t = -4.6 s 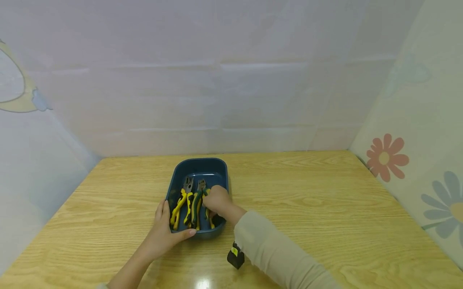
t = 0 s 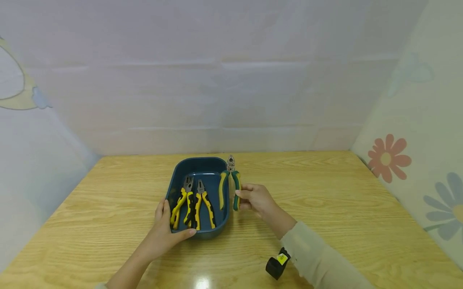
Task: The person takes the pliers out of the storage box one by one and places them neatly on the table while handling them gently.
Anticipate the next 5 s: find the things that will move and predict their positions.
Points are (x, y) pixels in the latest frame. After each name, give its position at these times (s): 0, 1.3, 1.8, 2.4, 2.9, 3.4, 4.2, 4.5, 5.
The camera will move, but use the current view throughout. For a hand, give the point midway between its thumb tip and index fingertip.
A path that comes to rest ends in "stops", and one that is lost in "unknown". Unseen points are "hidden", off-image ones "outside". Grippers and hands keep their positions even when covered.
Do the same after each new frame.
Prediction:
green and yellow handled pliers: (231, 180) (240, 180) (242, 182) (243, 186) (240, 188) (239, 189) (238, 191) stops
right hand: (240, 191) (250, 191) (251, 193) (252, 196) (250, 198) (248, 199) (246, 201) stops

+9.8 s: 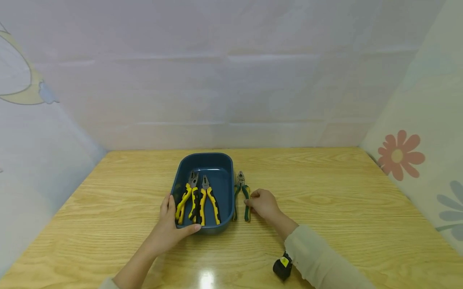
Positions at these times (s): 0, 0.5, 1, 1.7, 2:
right hand: (252, 201) (249, 195) (246, 191) (237, 189) (233, 192)

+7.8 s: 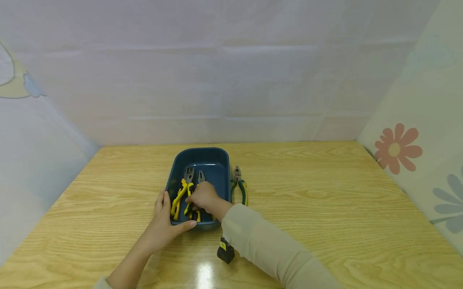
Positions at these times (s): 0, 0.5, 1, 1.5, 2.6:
right hand: (192, 202) (192, 200) (195, 194) stops

